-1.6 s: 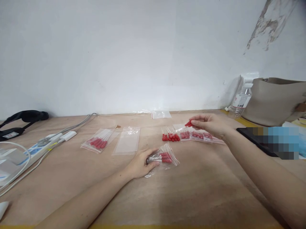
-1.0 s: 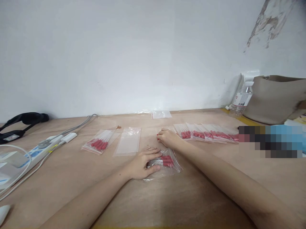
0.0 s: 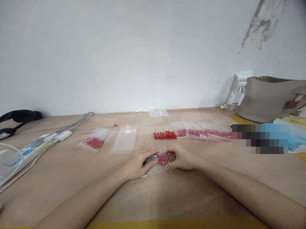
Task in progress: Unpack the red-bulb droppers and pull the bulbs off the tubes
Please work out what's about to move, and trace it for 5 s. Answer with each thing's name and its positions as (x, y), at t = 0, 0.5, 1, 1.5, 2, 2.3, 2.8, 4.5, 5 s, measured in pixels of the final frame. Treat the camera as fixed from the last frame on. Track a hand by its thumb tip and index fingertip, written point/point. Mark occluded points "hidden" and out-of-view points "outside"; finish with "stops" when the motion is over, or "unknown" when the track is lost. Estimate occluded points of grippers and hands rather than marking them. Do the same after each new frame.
clear zip bag: (157, 162) (156, 162) (157, 160) (157, 161) (154, 160) (152, 148) (147, 150) (121, 140) (121, 140)
clear zip bag: (95, 139) (95, 139) (95, 139) (95, 139) (95, 139) (95, 139) (95, 139) hidden (158, 168)
bunch of red-bulb droppers: (162, 160) (165, 156) (171, 150) (176, 119) (163, 133) stops
left hand: (156, 162)/(161, 151) (155, 161)/(159, 150) (155, 163)/(162, 152) (150, 152)/(152, 148) (147, 163)/(145, 144) (146, 149)/(143, 143) (140, 157)/(139, 140) unknown
right hand: (167, 171)/(166, 159) (165, 162)/(165, 159) (172, 147)/(171, 148) (178, 120)/(175, 118) (162, 134)/(162, 133) (160, 141)/(159, 140) (165, 160)/(161, 160) (167, 158)/(163, 155) (168, 169)/(160, 161)

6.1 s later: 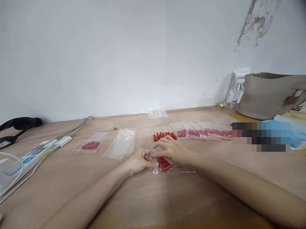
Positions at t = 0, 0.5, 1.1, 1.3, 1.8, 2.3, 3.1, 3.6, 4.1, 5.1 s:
clear zip bag: (172, 162) (174, 165) (174, 167) (175, 167) (177, 170) (175, 170) (172, 160) (172, 159) (170, 157) (170, 156)
bunch of red-bulb droppers: hidden hidden hidden hidden hidden hidden (166, 157) (163, 155) (154, 148) (152, 136)
left hand: (160, 166)/(159, 160) (162, 166)/(162, 161) (162, 160)/(161, 157) (161, 160)/(161, 157) (164, 162)/(162, 160) (154, 158)/(159, 158) (164, 159)/(165, 158) (164, 159)/(165, 154) (152, 148)/(155, 147) (152, 139)/(151, 134)
right hand: (160, 155)/(153, 158) (158, 155)/(157, 156) (160, 156)/(156, 154) (159, 156)/(159, 157) (161, 157)/(161, 158) (164, 154)/(163, 156) (178, 164)/(174, 155) (177, 162)/(173, 153) (177, 162)/(173, 154) (177, 162)/(175, 156)

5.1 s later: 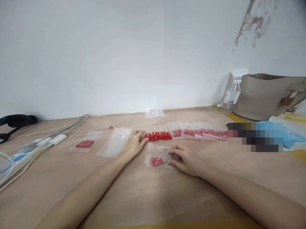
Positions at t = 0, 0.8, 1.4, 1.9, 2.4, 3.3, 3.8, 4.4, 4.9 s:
clear zip bag: (162, 156) (162, 157) (161, 159) (160, 158) (160, 157) (157, 158) (159, 165) (119, 141) (116, 143)
clear zip bag: (87, 141) (87, 141) (87, 141) (87, 141) (87, 141) (87, 141) (87, 141) (87, 141) (95, 136)
bunch of red-bulb droppers: (158, 162) (157, 161) (155, 163) (137, 150) (135, 130) (142, 137) stops
left hand: (148, 138)/(146, 133) (155, 165)/(160, 153) (153, 166)/(160, 161) (131, 149)/(134, 150) (135, 135)/(138, 135) (145, 154)/(149, 145) (151, 165)/(151, 150) (113, 144)/(108, 142) unknown
right hand: (171, 162)/(169, 155) (170, 159)/(168, 156) (170, 161)/(168, 157) (170, 161)/(169, 156) (170, 160)/(168, 156) (169, 164)/(164, 154) (175, 178)/(163, 154) (173, 164)/(166, 152) (173, 163)/(167, 153)

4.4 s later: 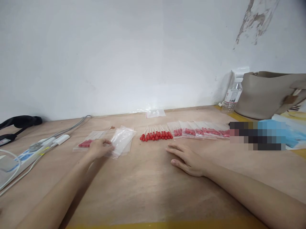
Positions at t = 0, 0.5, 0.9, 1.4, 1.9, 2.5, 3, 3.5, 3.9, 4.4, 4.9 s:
clear zip bag: (89, 141) (97, 136) (104, 131) (163, 165) (162, 158) (173, 171) (171, 177) (169, 180) (165, 172) (163, 161) (162, 158)
right hand: (174, 163)/(167, 151) (174, 162)/(168, 153) (174, 158)/(168, 147) (172, 168)/(164, 154) (171, 164)/(166, 152) (164, 157)/(157, 160) (162, 155)/(160, 158) (162, 156)/(159, 158) (164, 152)/(161, 147) (173, 169)/(170, 158) (173, 164)/(169, 155)

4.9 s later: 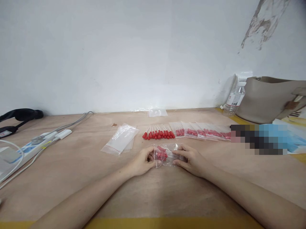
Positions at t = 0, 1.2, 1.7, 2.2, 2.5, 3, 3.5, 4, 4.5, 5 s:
clear zip bag: (168, 155) (167, 154) (168, 153) (168, 154) (169, 155) (169, 155) (168, 155) (169, 154) (165, 160) (162, 159)
bunch of red-bulb droppers: (162, 156) (136, 127) (141, 134) stops
bunch of red-bulb droppers: hidden (162, 151) (162, 151) (162, 152) (162, 154) (158, 153) (124, 119) (140, 132) (138, 134) (138, 134)
left hand: (162, 162)/(163, 156) (136, 129)/(137, 128) (135, 138)/(136, 129) (142, 143)/(143, 144) (161, 158)/(163, 152) (157, 156)/(156, 151) (124, 122)/(124, 118) (138, 136)/(143, 133) (151, 159)/(157, 148) (150, 160)/(151, 147)
right hand: (175, 162)/(171, 153) (176, 161)/(172, 153) (176, 162)/(172, 154) (176, 162)/(172, 154) (177, 162)/(174, 157) (177, 162)/(173, 157) (177, 162)/(172, 157) (177, 162)/(172, 156) (175, 165)/(167, 153) (176, 169)/(169, 151)

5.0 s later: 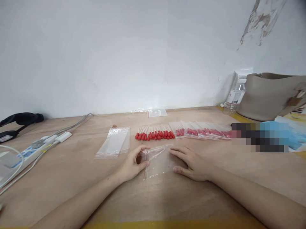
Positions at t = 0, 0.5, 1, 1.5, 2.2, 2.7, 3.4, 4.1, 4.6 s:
clear zip bag: (159, 162) (115, 141) (107, 141) stops
clear zip bag of red-bulb droppers: (192, 130) (192, 130) (192, 130) (189, 126) (167, 144) (153, 163) (150, 167) stops
left hand: (150, 162)/(150, 148) (108, 144)/(106, 143) (122, 142)/(121, 138) (130, 145)/(132, 139) (151, 164)/(149, 144) (156, 173)/(159, 151) (160, 160)/(165, 161) (160, 160)/(165, 160) (162, 162)/(160, 164)
right hand: (176, 170)/(169, 151) (183, 149)/(180, 143) (194, 136)/(193, 137) (184, 123)/(187, 126) (176, 136)/(179, 141) (162, 153)/(164, 157) (164, 160)/(166, 156) (167, 163)/(167, 166) (168, 160)/(168, 165)

